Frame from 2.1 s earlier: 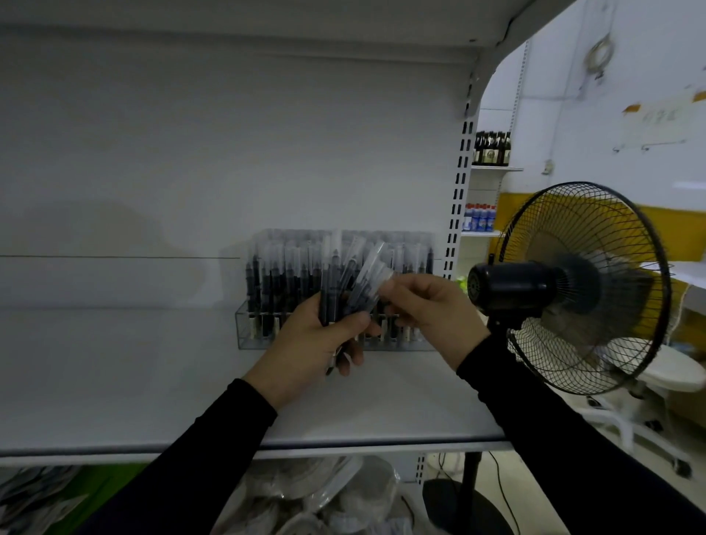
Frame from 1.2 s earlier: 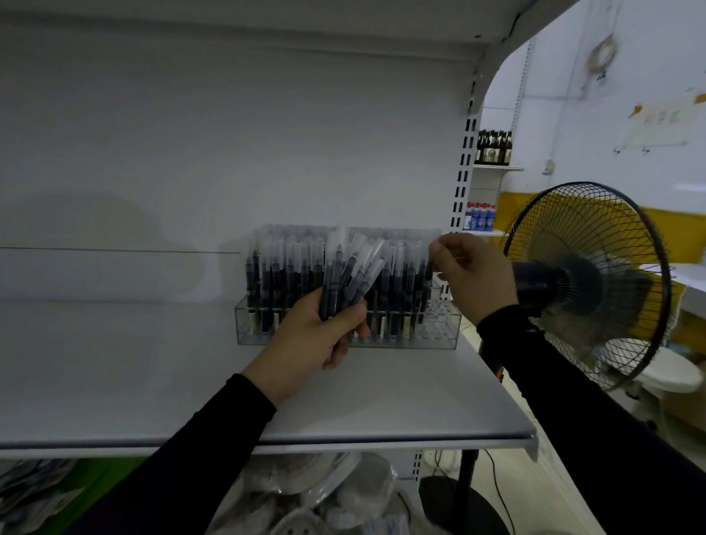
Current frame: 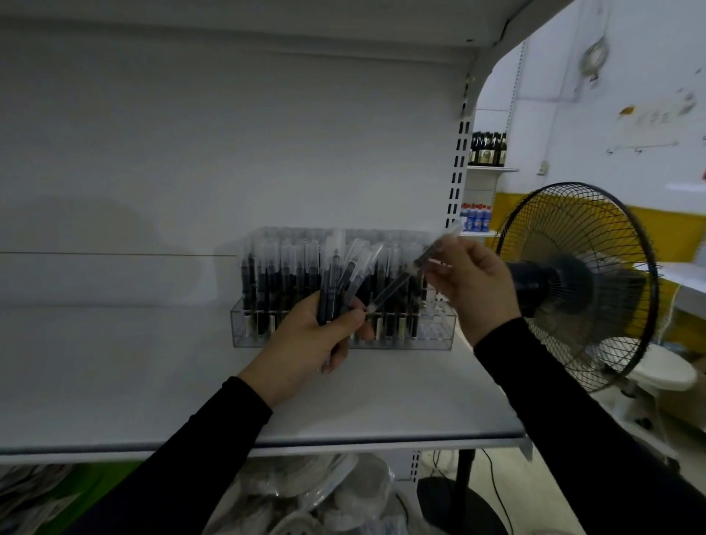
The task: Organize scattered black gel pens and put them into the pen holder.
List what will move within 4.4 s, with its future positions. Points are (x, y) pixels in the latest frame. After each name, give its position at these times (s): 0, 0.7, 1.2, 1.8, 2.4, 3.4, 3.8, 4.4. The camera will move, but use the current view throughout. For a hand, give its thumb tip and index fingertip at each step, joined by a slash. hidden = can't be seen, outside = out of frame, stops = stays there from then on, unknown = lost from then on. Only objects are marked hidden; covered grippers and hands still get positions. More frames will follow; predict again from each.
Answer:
black gel pen: (413, 268) (434, 261) (426, 289) hidden hidden hidden hidden hidden
black gel pen: hidden hidden hidden (369, 293) (445, 262) (429, 287) hidden hidden
black gel pen: hidden hidden hidden hidden (369, 292) (369, 292) (373, 296) (450, 263)
right hand: (446, 239)/(437, 246) (445, 228)/(442, 231) (436, 260)/(434, 265) (385, 275)/(378, 282) (463, 228)/(455, 229) (443, 263)/(438, 268) (390, 279)/(383, 286) (469, 229)/(462, 228)

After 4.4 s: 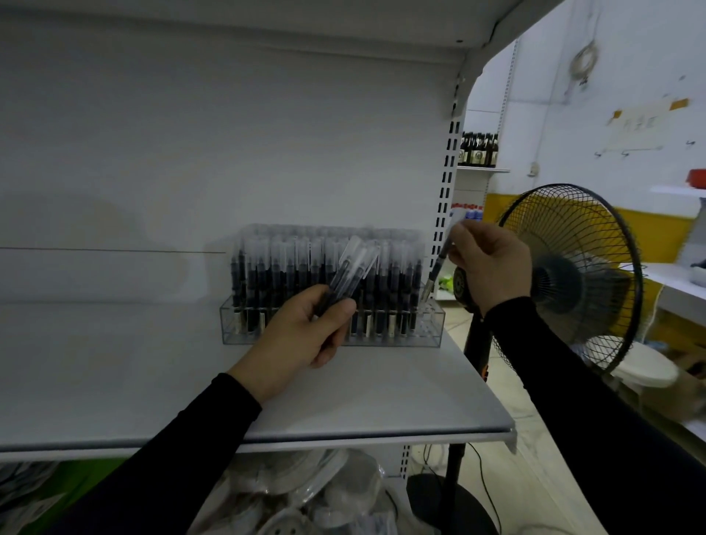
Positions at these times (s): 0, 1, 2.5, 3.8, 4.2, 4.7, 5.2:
bunch of black gel pens: (342, 282) (346, 284) (356, 288) hidden hidden hidden hidden
black gel pen: (439, 261) (422, 287) hidden hidden hidden hidden hidden
black gel pen: hidden hidden hidden (444, 263) (450, 256) (431, 284) hidden
left hand: (351, 300)/(340, 317) (353, 303)/(343, 322) (351, 306)/(365, 304) (366, 303)/(378, 306) (367, 312)/(374, 310) (368, 314)/(373, 312) (376, 318)/(380, 313)
right hand: (458, 227)/(451, 226) (432, 255)/(427, 260) (443, 239)/(437, 248) (474, 229)/(457, 237) (467, 225)/(457, 226) (438, 257)/(437, 256) (398, 273)/(392, 278)

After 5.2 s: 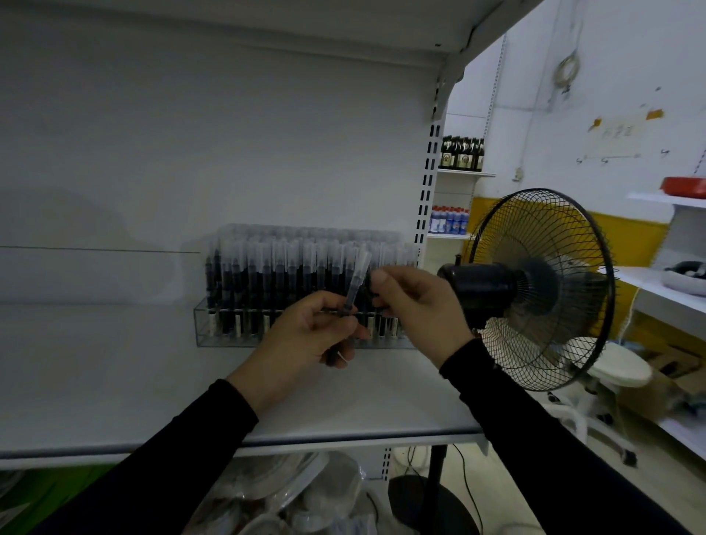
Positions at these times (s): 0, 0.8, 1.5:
black gel pen: (352, 293) (420, 271) (412, 288)
left hand: (352, 319)/(356, 315) (350, 372)/(344, 342) (343, 395)/(327, 347)
right hand: (374, 275)/(368, 279) (433, 246)/(429, 252) (417, 253)/(420, 265)

